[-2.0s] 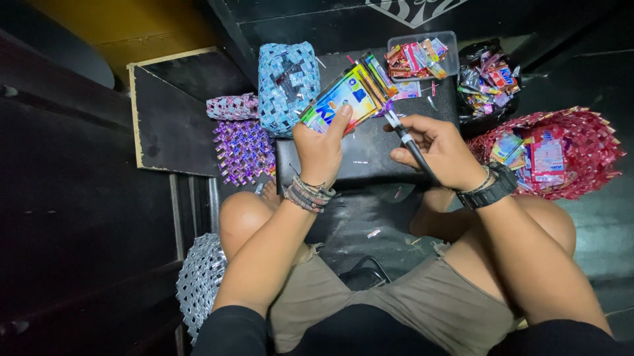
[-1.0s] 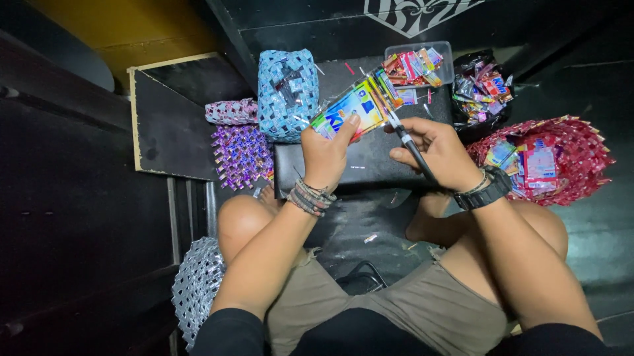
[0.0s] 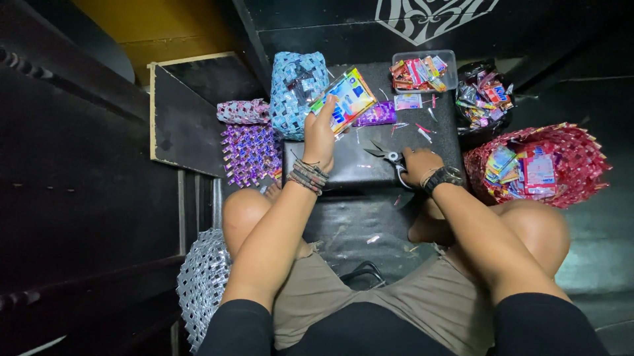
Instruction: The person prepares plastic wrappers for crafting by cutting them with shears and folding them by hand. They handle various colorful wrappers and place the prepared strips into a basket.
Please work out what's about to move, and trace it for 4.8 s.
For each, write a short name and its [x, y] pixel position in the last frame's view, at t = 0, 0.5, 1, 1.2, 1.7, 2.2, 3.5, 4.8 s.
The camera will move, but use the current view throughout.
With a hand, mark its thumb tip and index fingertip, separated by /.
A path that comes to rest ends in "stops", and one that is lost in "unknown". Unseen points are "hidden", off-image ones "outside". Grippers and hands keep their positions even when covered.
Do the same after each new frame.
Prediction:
black and white handled shears: [394, 160] [396, 146] [444, 91] [464, 85] [444, 86] [402, 133] stops
stack of colorful plastic wrappers: [345, 100] [352, 93] [387, 115] [397, 116] [377, 107] [352, 86] stops
left hand: [334, 95]/[339, 106] [338, 106]/[344, 89] [395, 129]/[403, 116] [366, 108]/[374, 80] [386, 107]/[381, 112] [354, 87]/[353, 88] [359, 89]/[358, 93] [360, 92]/[358, 94]
right hand: [400, 174]/[408, 156] [403, 164]/[410, 147] [418, 114]/[420, 95] [428, 111]/[441, 88] [418, 108]/[427, 87] [393, 150]/[391, 126] stops

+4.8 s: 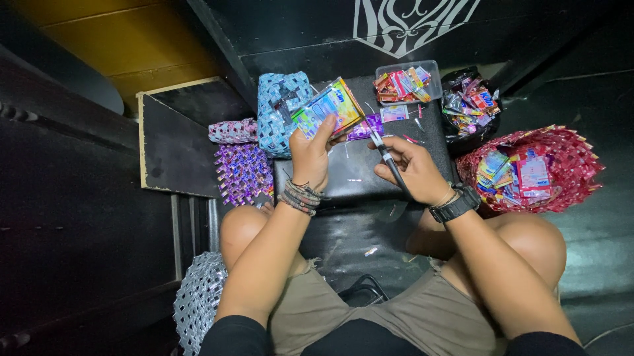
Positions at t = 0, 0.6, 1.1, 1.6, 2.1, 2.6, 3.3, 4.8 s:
black and white handled shears: [382, 149] [384, 149] [385, 147] [385, 146] [387, 144] [380, 158] [375, 172] [378, 175]
stack of colorful plastic wrappers: [328, 112] [336, 115] [339, 116] [343, 121] [347, 123] [331, 118] [327, 134] [364, 139]
left hand: [333, 115]/[333, 116] [335, 116]/[335, 117] [340, 119]/[339, 120] [345, 125]/[344, 126] [352, 126]/[351, 128] [330, 123]/[331, 121] [324, 138]/[325, 142] [335, 128]/[351, 153]
right hand: [375, 166]/[372, 146] [375, 166]/[372, 145] [374, 164]/[372, 145] [377, 163]/[375, 144] [375, 160]/[375, 141] [380, 174]/[390, 157] [366, 156]/[371, 152] [395, 122]/[391, 149]

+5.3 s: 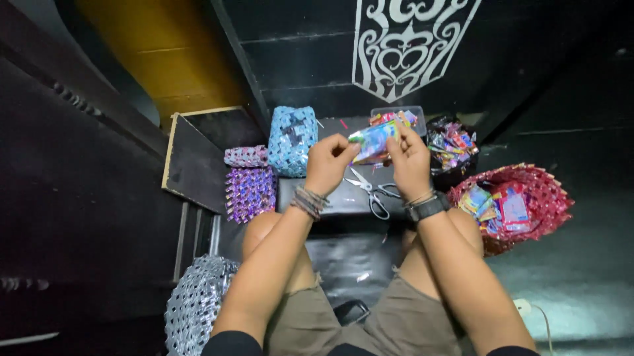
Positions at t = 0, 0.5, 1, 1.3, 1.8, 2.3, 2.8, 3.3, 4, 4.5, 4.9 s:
stack of colorful plastic wrappers: [375, 141] [367, 133] [374, 129] [364, 136] [371, 132] [374, 129] [376, 140] [379, 136] [371, 139] stops
left hand: [358, 145]/[352, 152] [347, 133]/[344, 143] [348, 135]/[346, 136] [350, 138]/[350, 133] [348, 138]/[344, 129] [347, 138]/[346, 125] [355, 149]/[352, 130] [354, 143]/[353, 131] [346, 149]/[347, 140] [348, 151]/[344, 132] [352, 158]/[342, 131]
right hand: [394, 137]/[397, 121] [370, 136]/[371, 133] [384, 130]/[380, 142] [364, 147]/[369, 152] [375, 139]/[377, 145] [377, 137]/[377, 143] [373, 149]/[368, 161] [384, 134]/[376, 148] [376, 134]/[372, 148] [363, 148]/[364, 154] [363, 147]/[367, 151]

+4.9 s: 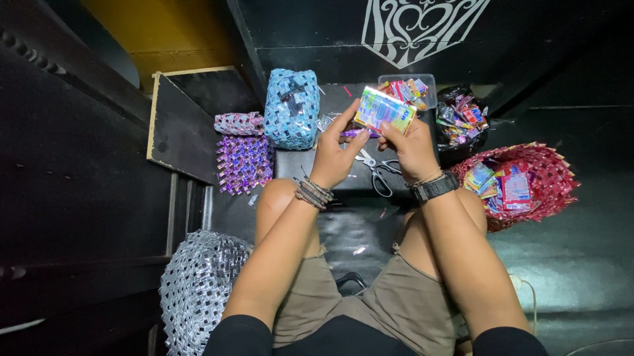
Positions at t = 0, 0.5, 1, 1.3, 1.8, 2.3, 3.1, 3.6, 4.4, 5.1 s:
stack of colorful plastic wrappers: [384, 112] [380, 126] [373, 127] [369, 105] [416, 106] [383, 127] [382, 135] [383, 134] [384, 140] [382, 140]
left hand: [366, 133]/[356, 101] [372, 137]/[372, 126] [357, 120]/[367, 132] [365, 120]/[366, 94] [392, 143]/[392, 135] [371, 130]/[364, 137] [361, 125]/[371, 120] [377, 128]/[378, 131] stops
right hand: [379, 121]/[382, 126] [384, 125]/[378, 135] [376, 136]/[374, 149] [409, 114]/[404, 108] [432, 101]/[425, 124] [392, 124]/[390, 129] [394, 132]/[382, 126] [400, 132]/[380, 123] [383, 129]/[385, 128] [388, 124]/[386, 129]

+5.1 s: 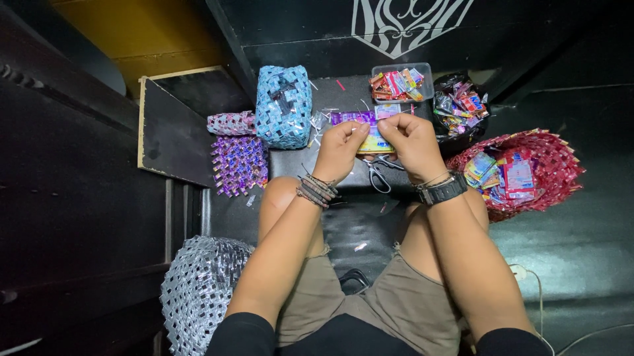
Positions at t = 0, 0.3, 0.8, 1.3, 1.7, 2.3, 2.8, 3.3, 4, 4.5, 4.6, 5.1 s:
stack of colorful plastic wrappers: [375, 139] [376, 140] [378, 139] [376, 140] [377, 139] [377, 135] [372, 129] [378, 132] [372, 131] [374, 115] [368, 117] [375, 140]
left hand: [366, 125]/[371, 132] [366, 126]/[371, 131] [368, 131]/[370, 130] [366, 125]/[375, 136] [369, 128]/[375, 132] [367, 125]/[372, 129] [357, 116]/[365, 126] [372, 129]/[369, 128] [362, 125]/[363, 125] [366, 124]/[365, 122] [371, 124]/[366, 125] [367, 132]/[369, 145]
right hand: [380, 122]/[379, 128] [380, 123]/[381, 124] [384, 119]/[385, 124] [380, 121]/[383, 125] [382, 118]/[382, 124] [376, 121]/[378, 121] [383, 111]/[384, 119] [393, 111]/[390, 123] [380, 118]/[379, 123] [392, 113]/[387, 112] [381, 121]/[379, 120] [378, 124]/[381, 115]

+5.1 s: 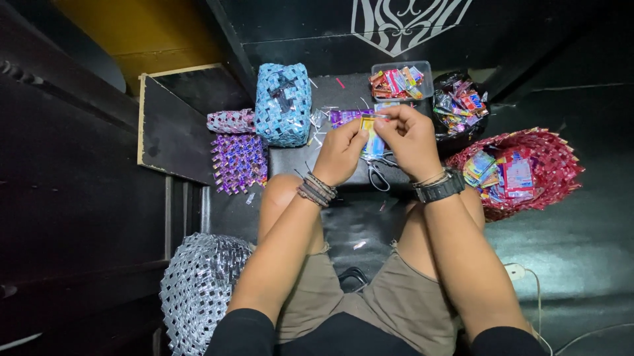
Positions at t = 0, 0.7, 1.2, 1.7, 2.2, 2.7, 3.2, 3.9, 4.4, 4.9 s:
stack of colorful plastic wrappers: [373, 136] [369, 133] [378, 127] [371, 128] [366, 129] [359, 123] [358, 126] [374, 126] stops
left hand: [365, 129]/[367, 142] [374, 131]/[372, 127] [371, 125]/[370, 131] [361, 118]/[364, 132] [365, 121]/[364, 129] [357, 116]/[353, 129] [362, 116]/[358, 128] [359, 121]/[370, 119] [356, 120]/[367, 126] [358, 121]/[365, 129]
right hand: [377, 120]/[380, 111] [380, 114]/[382, 117] [376, 118]/[381, 123] [385, 110]/[379, 129] [388, 112]/[387, 141] [379, 115]/[379, 99] [373, 122]/[381, 118] [378, 116]/[384, 124] [378, 117]/[382, 126] [369, 117]/[374, 117]

